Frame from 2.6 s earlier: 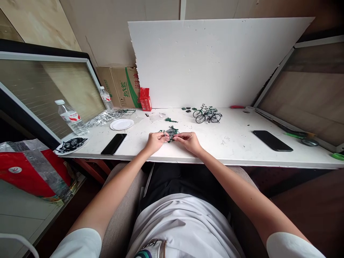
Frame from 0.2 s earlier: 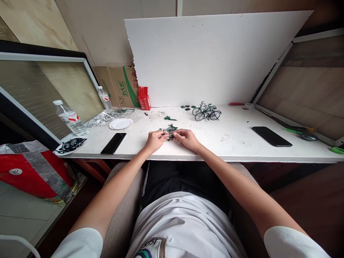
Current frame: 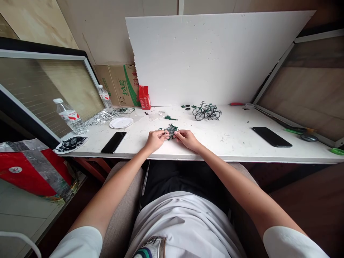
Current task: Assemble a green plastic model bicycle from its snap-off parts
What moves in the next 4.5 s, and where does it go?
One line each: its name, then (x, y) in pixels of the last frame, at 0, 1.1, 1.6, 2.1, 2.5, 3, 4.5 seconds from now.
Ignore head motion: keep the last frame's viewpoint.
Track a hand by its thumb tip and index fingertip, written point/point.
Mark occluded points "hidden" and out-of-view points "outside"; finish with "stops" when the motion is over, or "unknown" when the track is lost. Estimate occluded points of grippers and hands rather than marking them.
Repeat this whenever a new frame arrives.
left hand: (169, 135)/(169, 135) (168, 135)/(169, 135) (169, 135)/(169, 135) (170, 135)/(169, 135) (170, 135)/(170, 135) (166, 131)/(167, 131) (160, 139)/(159, 133)
right hand: (174, 132)/(175, 139) (174, 133)/(175, 140) (174, 136)/(174, 135) (174, 135)/(174, 134) (174, 134)/(174, 134) (176, 132)/(177, 131) (179, 130)/(178, 131)

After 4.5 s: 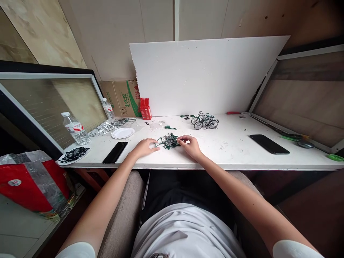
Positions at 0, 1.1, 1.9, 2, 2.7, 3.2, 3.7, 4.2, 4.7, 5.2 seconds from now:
green model bicycle frame: (160, 143) (155, 136) (160, 141) (160, 142) (159, 142) (156, 138) stops
green model bicycle fork: hidden hidden hidden hidden hidden hidden hidden (173, 131) (168, 135) (168, 135)
left hand: (160, 148)/(159, 142) (152, 134)/(152, 137) (157, 137)/(157, 144) (158, 138)/(157, 145) (156, 141)/(155, 143) (154, 141)/(152, 141) stops
right hand: (178, 140)/(177, 140) (185, 142)/(184, 140) (182, 145)/(178, 144) (182, 145)/(178, 144) (183, 138)/(180, 137) (176, 137)/(175, 138) (175, 136)/(174, 138) (179, 131)/(177, 133) (174, 134)/(173, 136) (174, 135)/(174, 137)

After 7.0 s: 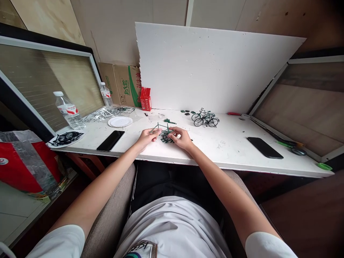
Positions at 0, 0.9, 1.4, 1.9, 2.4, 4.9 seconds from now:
green model bicycle frame: (160, 129) (157, 132) (150, 127) (151, 127) (151, 127) hidden
green model bicycle fork: (168, 128) (167, 131) (160, 129) (161, 130) (160, 131) hidden
right hand: (168, 134)/(168, 129) (167, 136)/(167, 133) (183, 130)/(177, 127) (177, 135)/(175, 134) (177, 132)/(176, 133) (162, 137)/(161, 135)

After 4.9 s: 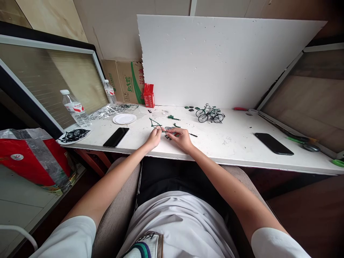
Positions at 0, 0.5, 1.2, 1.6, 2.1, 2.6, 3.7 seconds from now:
green model bicycle frame: hidden (158, 125) (159, 127) (160, 127) (161, 126) (159, 126) (151, 123)

